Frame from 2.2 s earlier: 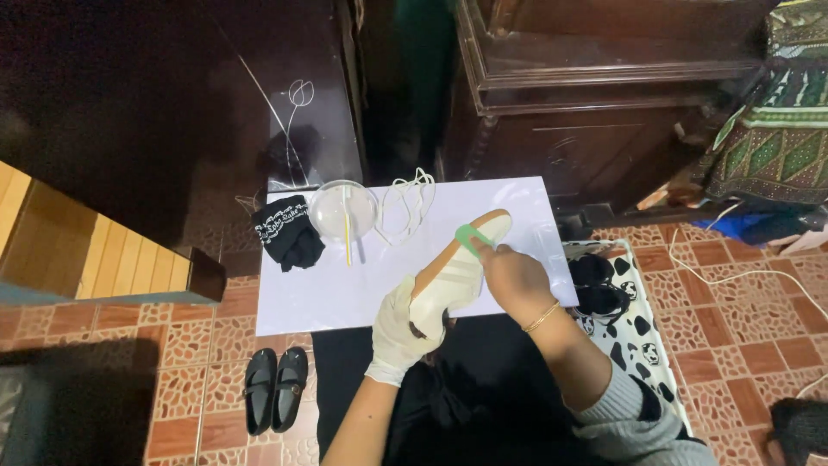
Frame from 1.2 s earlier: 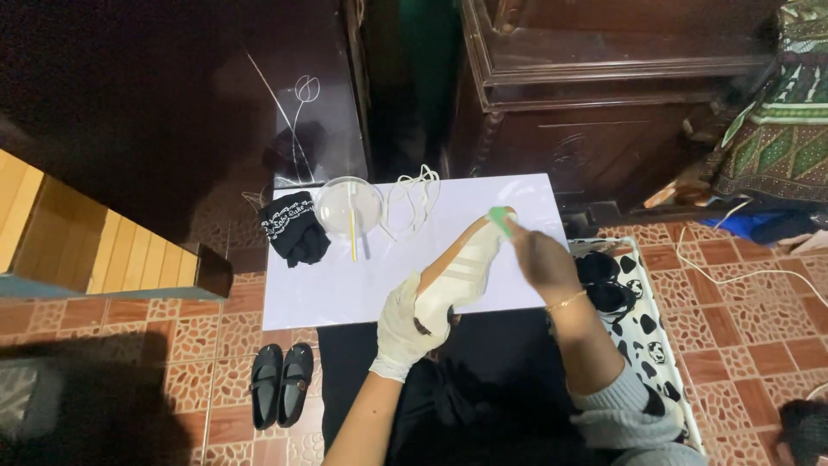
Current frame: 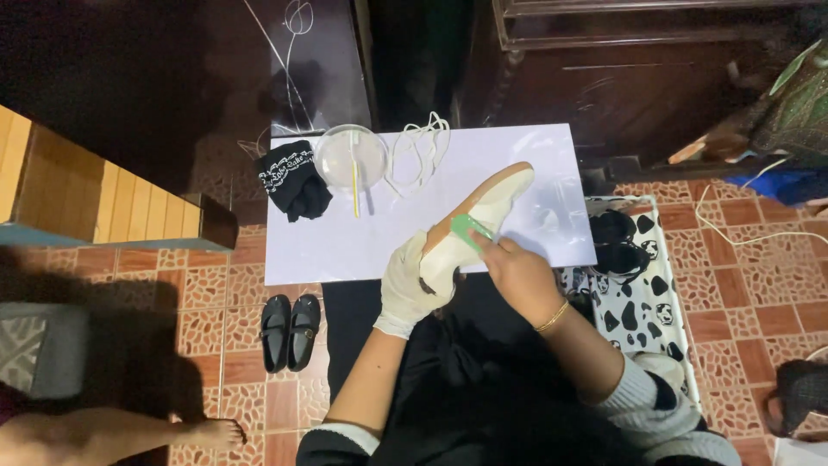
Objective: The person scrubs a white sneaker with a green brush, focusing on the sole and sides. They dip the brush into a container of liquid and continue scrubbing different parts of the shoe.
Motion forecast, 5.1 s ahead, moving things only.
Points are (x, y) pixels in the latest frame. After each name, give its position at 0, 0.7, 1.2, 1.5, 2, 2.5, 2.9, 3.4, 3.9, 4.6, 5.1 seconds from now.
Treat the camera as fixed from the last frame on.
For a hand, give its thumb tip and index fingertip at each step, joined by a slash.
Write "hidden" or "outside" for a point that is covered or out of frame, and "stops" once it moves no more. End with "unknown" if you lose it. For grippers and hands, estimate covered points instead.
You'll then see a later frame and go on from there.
white sneaker with brown sole: (474, 223) (466, 224) (465, 221) (466, 225) (470, 223) (468, 230) (467, 225) (455, 228) stops
green scrubbing brush: (474, 234) (505, 217) (485, 230) (489, 225) (452, 251) (435, 276) (453, 243) (479, 199) (506, 180) (501, 181) (478, 194)
left hand: (450, 281)/(422, 237) (453, 284)/(417, 234) (447, 283)/(412, 232) (448, 283)/(414, 232) (444, 280)/(416, 235) (449, 282)/(424, 232) (448, 285)/(416, 233) (441, 284)/(399, 235) stops
right hand: (486, 256)/(472, 234) (509, 238)/(504, 217) (490, 253)/(481, 228) (497, 247)/(490, 238) (465, 274)/(448, 252) (446, 306)/(431, 280) (468, 268)/(454, 248) (489, 223)/(476, 201) (516, 202)/(506, 176) (511, 203)/(499, 182) (494, 219)/(474, 192)

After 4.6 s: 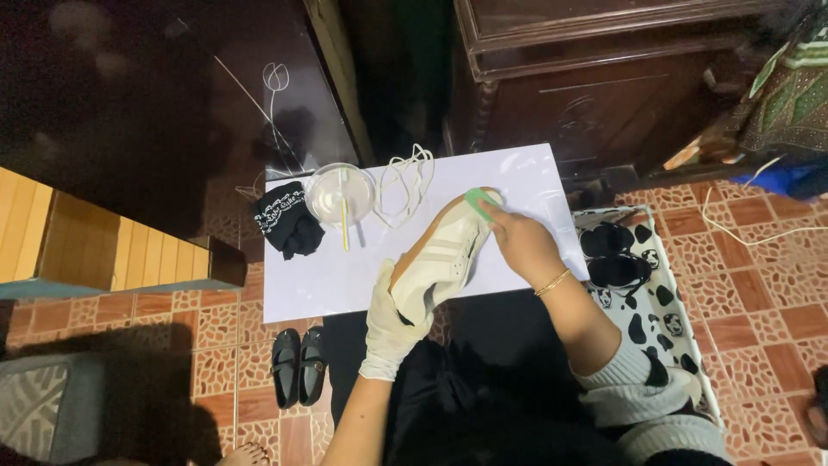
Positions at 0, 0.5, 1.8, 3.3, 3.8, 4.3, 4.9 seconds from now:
green scrubbing brush: (483, 206) (460, 220) (487, 208) (369, 191) (361, 194) (445, 175) (517, 214)
left hand: (433, 308)/(388, 265) (431, 303)/(388, 264) (432, 310)/(387, 262) (420, 290)/(386, 250) stops
right hand: (494, 226)/(481, 207) (477, 243)/(456, 219) (495, 231)/(486, 206) (386, 190)/(376, 193) (378, 189)/(380, 192) (457, 196)/(449, 172) (517, 228)/(513, 208)

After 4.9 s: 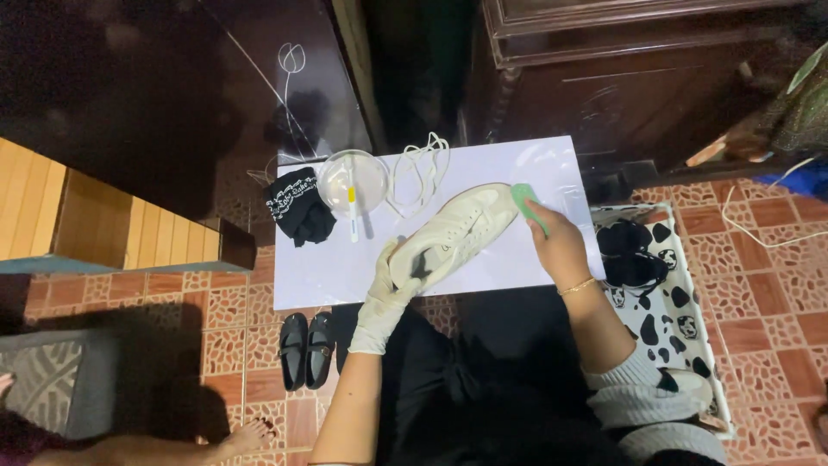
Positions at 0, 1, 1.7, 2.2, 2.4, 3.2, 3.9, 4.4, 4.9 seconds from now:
green scrubbing brush: (529, 207) (521, 215) (524, 207) (527, 192) (524, 197) (524, 219) (521, 223) (516, 226) (508, 213)
left hand: (422, 280)/(395, 239) (423, 282)/(396, 238) (429, 284)/(397, 239) (434, 291)/(397, 243) (432, 288)/(395, 241) (415, 273)/(391, 238) (404, 251)/(396, 233) stops
right hand: (529, 221)/(525, 201) (525, 230)/(520, 207) (529, 224)/(523, 200) (536, 208)/(527, 185) (533, 213)/(524, 191) (529, 235)/(524, 211) (528, 237)/(521, 213) (522, 236)/(516, 214) (514, 229)/(508, 204)

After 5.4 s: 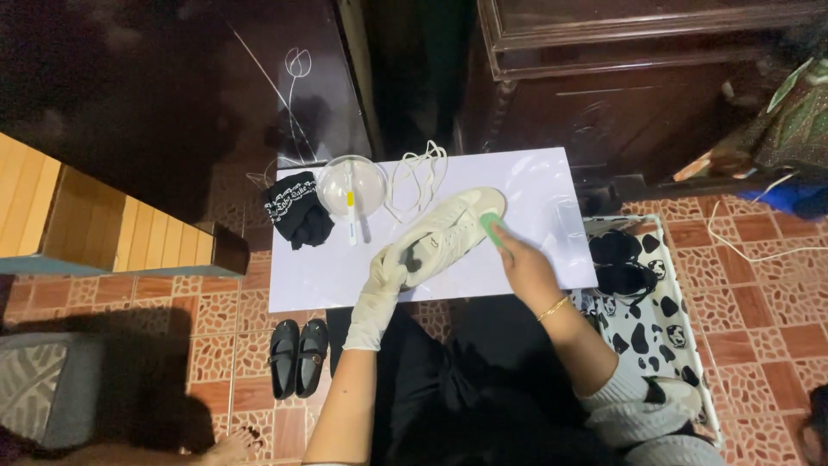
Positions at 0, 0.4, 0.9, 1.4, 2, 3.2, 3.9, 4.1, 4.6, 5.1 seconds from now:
white sneaker with brown sole: (445, 236) (444, 242) (449, 249) (454, 259) (458, 257) (451, 244) stops
green scrubbing brush: (495, 232) (508, 220) (500, 227) (505, 219) (524, 198) (510, 228) (498, 239) (477, 255) (488, 243) (511, 229)
left hand: (403, 262)/(390, 244) (413, 284)/(388, 247) (434, 300)/(391, 251) (438, 316)/(397, 259) (440, 315)/(398, 260) (426, 291)/(391, 247) (406, 275)/(386, 248) stops
right hand: (499, 249)/(492, 223) (512, 237)/(506, 211) (506, 241)/(496, 216) (515, 238)/(503, 211) (534, 205)/(515, 193) (523, 242)/(512, 224) (510, 253)/(500, 231) (486, 268)/(476, 243) (504, 256)/(492, 232) (520, 246)/(512, 227)

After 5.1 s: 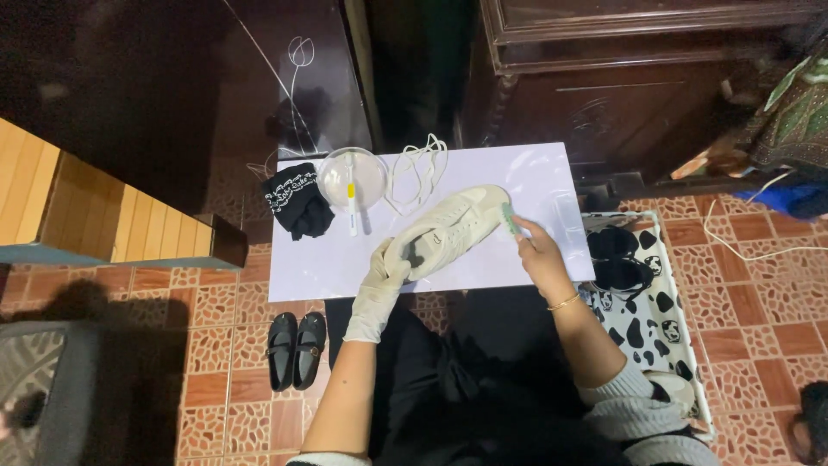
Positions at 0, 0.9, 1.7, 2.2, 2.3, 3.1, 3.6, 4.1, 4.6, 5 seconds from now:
green scrubbing brush: (512, 221) (483, 244) (477, 238) (479, 223) (463, 237) (481, 231) (481, 243) (523, 221) (513, 233) (503, 242)
left hand: (406, 261)/(388, 241) (440, 292)/(422, 258) (438, 277)/(420, 234) (440, 278)/(418, 234) (439, 279)/(416, 233) (436, 278)/(412, 234) stops
right hand: (522, 238)/(514, 219) (491, 255)/(482, 236) (486, 252)/(478, 227) (486, 234)/(477, 212) (471, 252)/(460, 227) (487, 245)/(479, 222) (495, 258)/(481, 236) (532, 235)/(526, 214) (523, 243)/(518, 221) (515, 254)/(505, 232)

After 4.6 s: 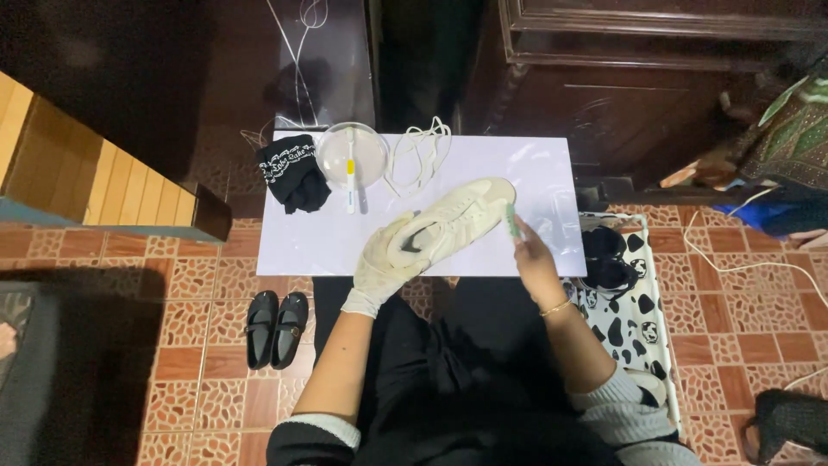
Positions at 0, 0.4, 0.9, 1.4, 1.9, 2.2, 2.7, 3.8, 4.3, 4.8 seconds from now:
white sneaker with brown sole: (453, 224) (450, 223) (449, 223) (443, 221) (433, 223) (430, 221) (439, 222) (456, 220) stops
green scrubbing brush: (514, 224) (503, 232) (472, 247) (452, 218) (378, 153) (371, 152) (384, 160) (474, 244) (465, 250) (446, 255)
left hand: (435, 265)/(411, 217) (435, 262)/(409, 217) (430, 259)/(407, 218) (432, 267)/(409, 220) (432, 255)/(404, 211) (431, 257)/(403, 211) (429, 262)/(406, 214) (438, 255)/(417, 220) (424, 239)/(415, 227) (431, 243)/(420, 226)
right hand: (523, 235)/(519, 213) (514, 246)/(506, 222) (483, 263)/(478, 241) (466, 246)/(460, 219) (396, 156)/(387, 152) (389, 154)/(381, 151) (400, 164)/(392, 160) (482, 267)/(477, 242) (472, 266)/(463, 241) (457, 275)/(447, 252)

